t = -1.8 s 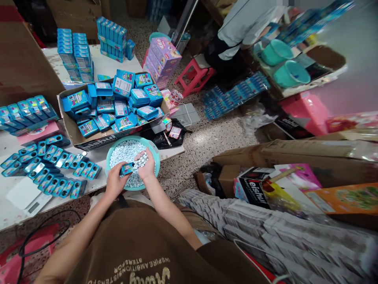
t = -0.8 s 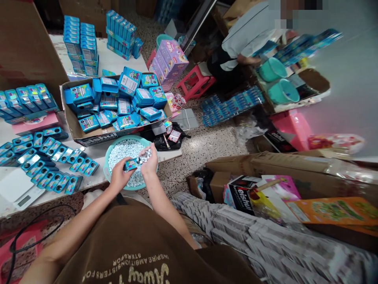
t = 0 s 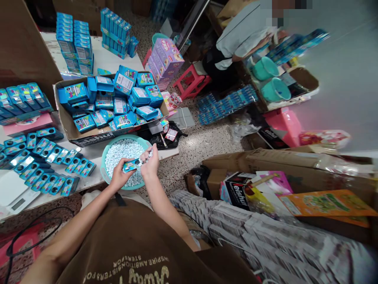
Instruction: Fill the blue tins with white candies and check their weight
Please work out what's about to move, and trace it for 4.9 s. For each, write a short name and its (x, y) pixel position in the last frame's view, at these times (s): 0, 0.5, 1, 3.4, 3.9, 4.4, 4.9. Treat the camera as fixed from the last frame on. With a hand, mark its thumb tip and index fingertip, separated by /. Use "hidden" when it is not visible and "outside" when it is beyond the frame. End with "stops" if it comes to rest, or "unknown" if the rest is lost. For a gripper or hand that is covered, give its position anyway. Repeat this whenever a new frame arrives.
blue candy tin: (131, 166) (131, 163) (133, 163) hidden (122, 159) (114, 162) (85, 192)

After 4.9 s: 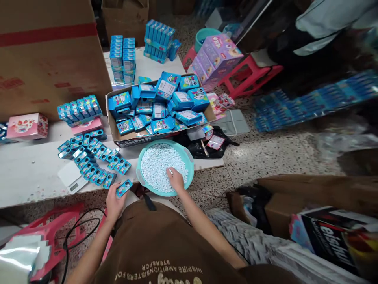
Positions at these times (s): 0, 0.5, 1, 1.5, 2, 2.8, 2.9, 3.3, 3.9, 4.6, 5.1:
blue candy tin: (124, 188) (123, 172) (128, 152) (128, 148) stops
blue candy tin: hidden hidden hidden hidden hidden (186, 115) (185, 117) (168, 141) (147, 165) (159, 166) (161, 164)
open cardboard box of blue tins: (158, 109) (158, 109) (158, 109) (158, 109) (150, 106) (153, 109) stops
left hand: (127, 191)/(122, 185) (125, 175)/(120, 169) (126, 154)/(126, 149) (110, 138)/(104, 136) (124, 122)/(116, 114) (193, 105)/(182, 107) unknown
right hand: (167, 170)/(167, 170) (167, 172)/(166, 172) (168, 170)/(167, 171) (171, 161)/(171, 160) (175, 141)/(173, 142) (158, 158)/(161, 156) (159, 158)/(160, 156) unknown

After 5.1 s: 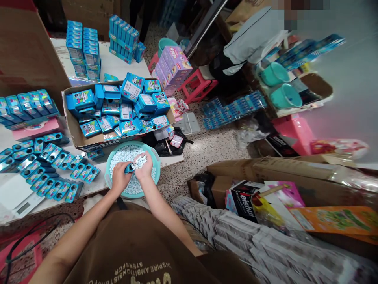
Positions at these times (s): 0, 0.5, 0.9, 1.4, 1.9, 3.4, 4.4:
blue candy tin: (129, 168) (131, 167) (132, 167) (133, 169) (134, 168) (121, 168) (134, 173)
left hand: (130, 171)/(132, 163) (133, 170)/(133, 161) (135, 170)/(134, 161) (135, 172)/(136, 163) (137, 172)/(136, 164) (125, 171)/(119, 165) (136, 176)/(138, 167)
right hand: (146, 150)/(144, 157) (147, 148)/(143, 157) (146, 151)/(144, 160) (146, 153)/(142, 159) (151, 153)/(141, 158) (136, 159)/(134, 165) (150, 158)/(146, 164)

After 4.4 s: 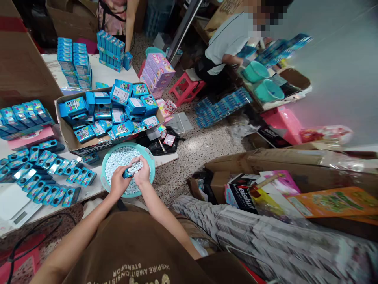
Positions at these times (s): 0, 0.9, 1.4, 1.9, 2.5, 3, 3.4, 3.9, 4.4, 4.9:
blue candy tin: (128, 173) (129, 168) hidden hidden (119, 171) (116, 173) (118, 172) (123, 173) (126, 175) (127, 175)

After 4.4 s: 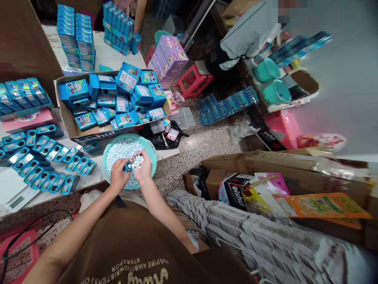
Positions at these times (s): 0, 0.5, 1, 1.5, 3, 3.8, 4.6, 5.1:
blue candy tin: (128, 166) (130, 166) (129, 161) (127, 162) (115, 183) (95, 168) (87, 149) (92, 151)
left hand: (129, 169)/(132, 160) (130, 170)/(132, 161) (130, 165)/(127, 158) (127, 166)/(127, 157) (118, 192)/(109, 175) (97, 170)/(92, 165) (91, 153)/(88, 145) (93, 153)/(91, 146)
right hand: (142, 148)/(140, 154) (143, 148)/(140, 157) (158, 151)/(155, 156) (148, 158)/(146, 157) unknown

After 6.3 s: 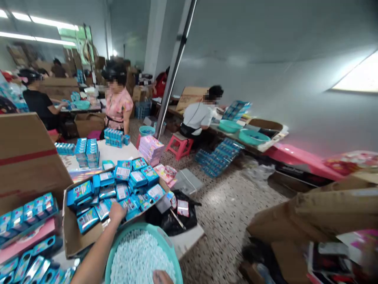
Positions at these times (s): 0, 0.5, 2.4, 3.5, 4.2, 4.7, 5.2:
blue candy tin: hidden hidden outside outside outside outside (140, 282)
left hand: (127, 206)/(120, 205) (129, 203)/(122, 204) outside/(126, 265) outside outside/(129, 280) outside/(136, 274) outside/(139, 272)
right hand: (155, 272)/(150, 270) (158, 253)/(155, 256) outside (136, 281)/(138, 283) (150, 248)/(153, 256) (152, 242)/(153, 250) (152, 245)/(151, 257)

